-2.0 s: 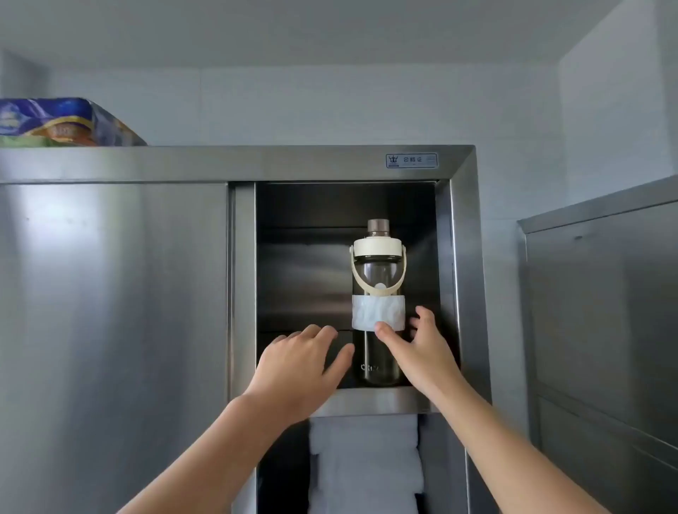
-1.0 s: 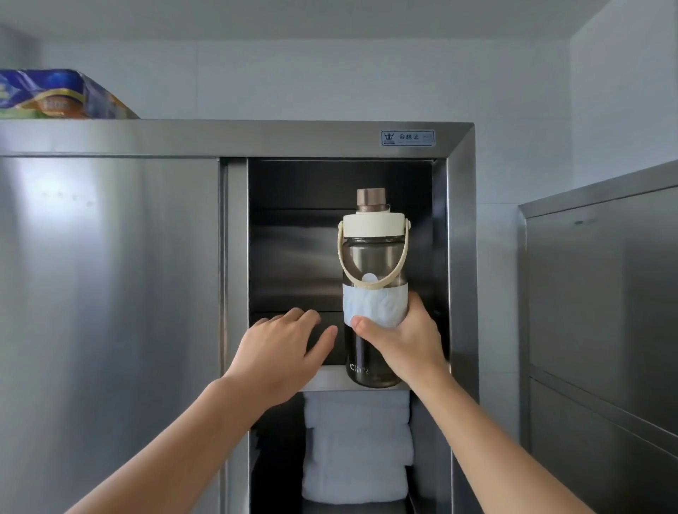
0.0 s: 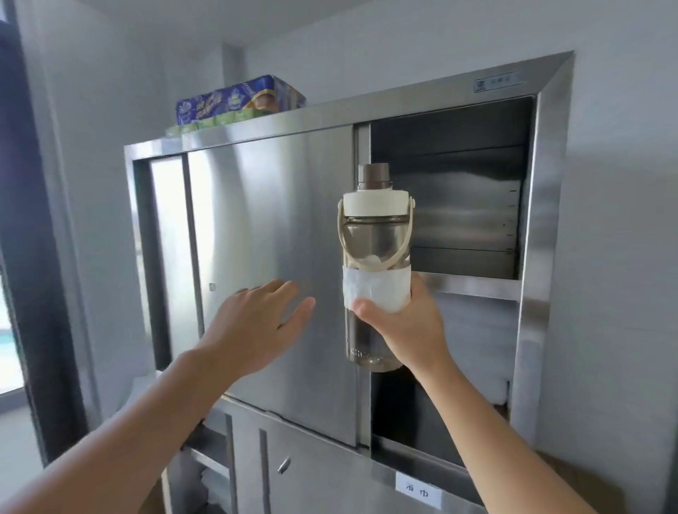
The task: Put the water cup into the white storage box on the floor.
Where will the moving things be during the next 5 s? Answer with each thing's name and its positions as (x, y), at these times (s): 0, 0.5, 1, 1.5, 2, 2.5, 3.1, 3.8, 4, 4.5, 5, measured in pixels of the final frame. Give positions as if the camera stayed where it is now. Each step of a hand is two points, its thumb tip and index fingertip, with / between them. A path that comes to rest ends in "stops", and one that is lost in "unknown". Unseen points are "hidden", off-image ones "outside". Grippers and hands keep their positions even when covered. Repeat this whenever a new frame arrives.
clear water bottle with cream lid: (376, 270) outside hidden hidden hidden hidden hidden hidden hidden hidden hidden
left hand: (312, 299)/(301, 298) outside unknown
right hand: (354, 304)/(380, 280) outside unknown

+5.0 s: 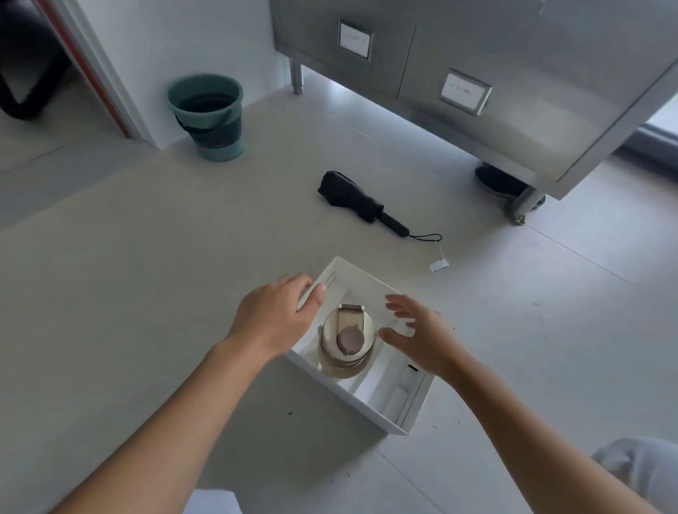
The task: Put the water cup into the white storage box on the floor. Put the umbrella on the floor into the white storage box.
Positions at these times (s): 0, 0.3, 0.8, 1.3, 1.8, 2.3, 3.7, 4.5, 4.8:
left hand: (319, 285)/(310, 296) (337, 268)/(321, 276) (321, 267)/(308, 268) unknown
right hand: (379, 331)/(386, 299) (391, 278)/(398, 251) (363, 254)/(375, 231) unknown

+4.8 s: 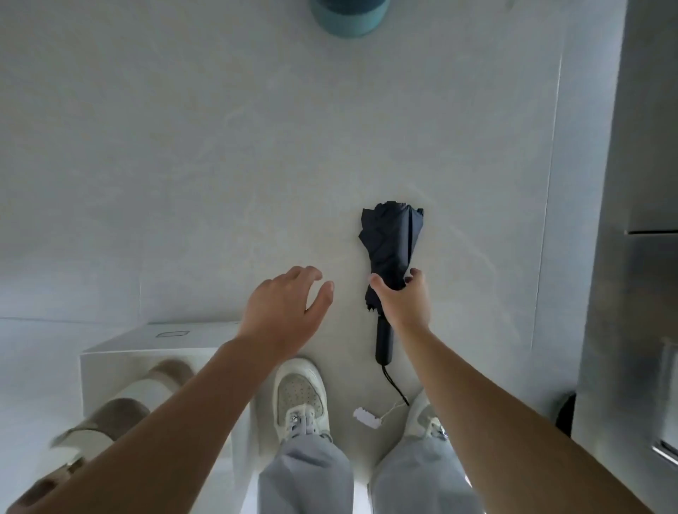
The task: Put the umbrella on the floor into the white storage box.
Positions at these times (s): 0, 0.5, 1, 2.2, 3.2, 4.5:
black folding umbrella: (389, 270) (389, 274) (475, 193) hidden outside (182, 464)
left hand: (330, 284)/(321, 282) (334, 303)/(328, 304) (367, 311)/(347, 293) unknown
right hand: (374, 276)/(399, 276) (378, 289)/(390, 294) (443, 264)/(473, 250) unknown

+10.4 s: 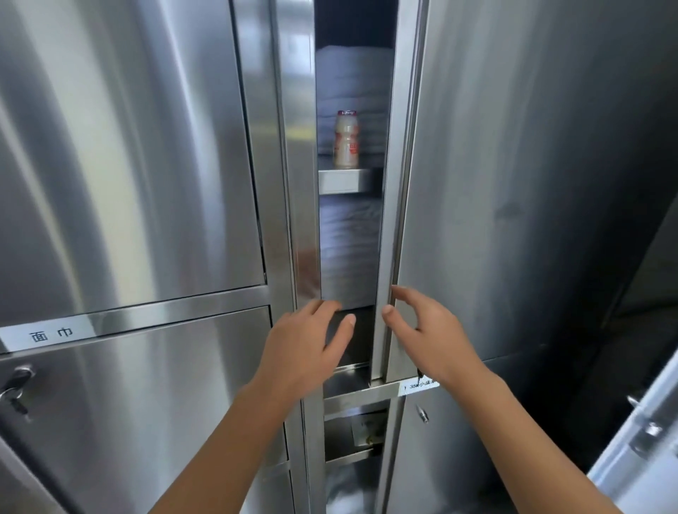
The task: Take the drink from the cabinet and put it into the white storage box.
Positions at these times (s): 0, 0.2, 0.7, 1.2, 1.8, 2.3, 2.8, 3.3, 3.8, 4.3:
stainless steel cabinet door with key: (509, 175) (509, 175) (509, 175) (523, 175) (527, 183) (592, 172) (644, 172) outside stops
left hand: (352, 315)/(343, 308) (354, 298)/(346, 289) (361, 314)/(356, 307) (392, 279)/(382, 264) (417, 274)/(401, 252) (480, 271)/(460, 252) (532, 274)/(515, 258) (515, 268)/(500, 261) (400, 259)/(380, 246) (375, 150)/(353, 150)
right hand: (386, 304)/(391, 284) (388, 285)/(394, 265) (381, 296)/(386, 277) (420, 285)/(425, 266) (450, 293)/(452, 278) (512, 291)/(517, 276) (566, 292)/(569, 276) (550, 278)/(545, 266) (428, 254)/(421, 235) (389, 151)/(385, 136)

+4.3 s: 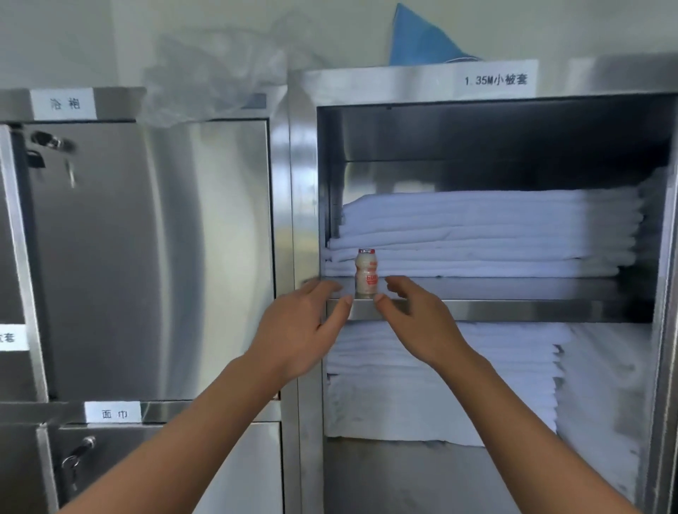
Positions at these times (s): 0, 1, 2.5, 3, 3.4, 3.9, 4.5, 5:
small yogurt drink bottle: (367, 272) (381, 259) outside hidden hidden hidden hidden hidden
left hand: (346, 297)/(343, 290) (357, 287)/(354, 281) unknown
right hand: (377, 292)/(385, 275) (370, 262)/(384, 254) unknown

